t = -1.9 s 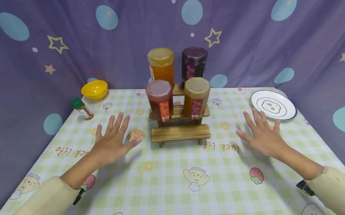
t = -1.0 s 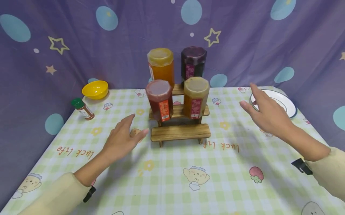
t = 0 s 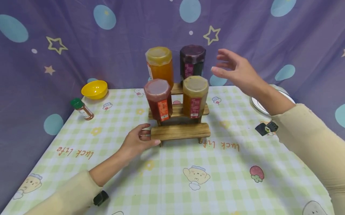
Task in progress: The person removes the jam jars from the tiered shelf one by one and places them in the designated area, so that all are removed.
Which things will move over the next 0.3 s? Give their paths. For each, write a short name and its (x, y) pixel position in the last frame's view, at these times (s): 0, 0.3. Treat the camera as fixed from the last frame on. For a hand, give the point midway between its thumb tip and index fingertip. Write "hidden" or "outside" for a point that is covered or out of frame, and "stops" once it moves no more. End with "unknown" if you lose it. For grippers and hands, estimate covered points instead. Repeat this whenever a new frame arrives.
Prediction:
right hand: (211, 59) (196, 50)

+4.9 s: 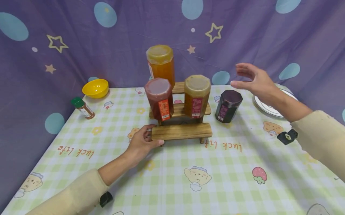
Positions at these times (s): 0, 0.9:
right hand: (229, 75) (186, 57)

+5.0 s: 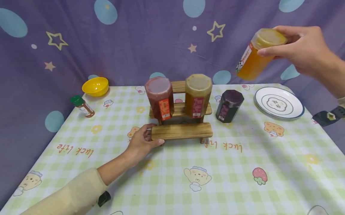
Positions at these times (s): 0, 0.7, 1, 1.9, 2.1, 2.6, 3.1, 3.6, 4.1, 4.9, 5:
orange jam jar: (259, 54) (269, 72) (267, 82) (255, 105) stops
right hand: (261, 44) (271, 65) (267, 75) (253, 99) (252, 100) (252, 101) (259, 82) (244, 76) (212, 81) (191, 86) (191, 86)

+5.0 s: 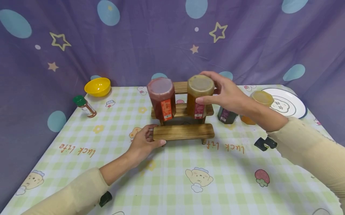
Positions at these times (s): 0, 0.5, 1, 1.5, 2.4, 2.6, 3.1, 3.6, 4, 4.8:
olive-yellow jam jar: (200, 97) (204, 100) (225, 106) (247, 119) (244, 132) (243, 134) (244, 134) (241, 140) stops
right hand: (193, 87) (197, 92) (222, 98) (246, 112) (242, 127) (240, 128) (240, 128) (240, 112) (209, 111) (167, 96)

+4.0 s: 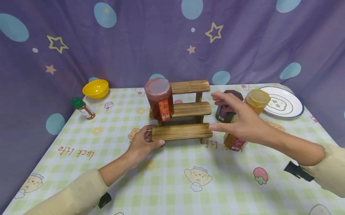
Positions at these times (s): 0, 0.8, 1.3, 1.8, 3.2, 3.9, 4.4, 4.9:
red jam jar: (160, 99) (160, 99) (159, 100) (159, 99) (236, 86) (280, 84) (296, 96) (292, 107)
right hand: (206, 110) (164, 96) (151, 90) (148, 94) (237, 79) (282, 75) (297, 87) (292, 99)

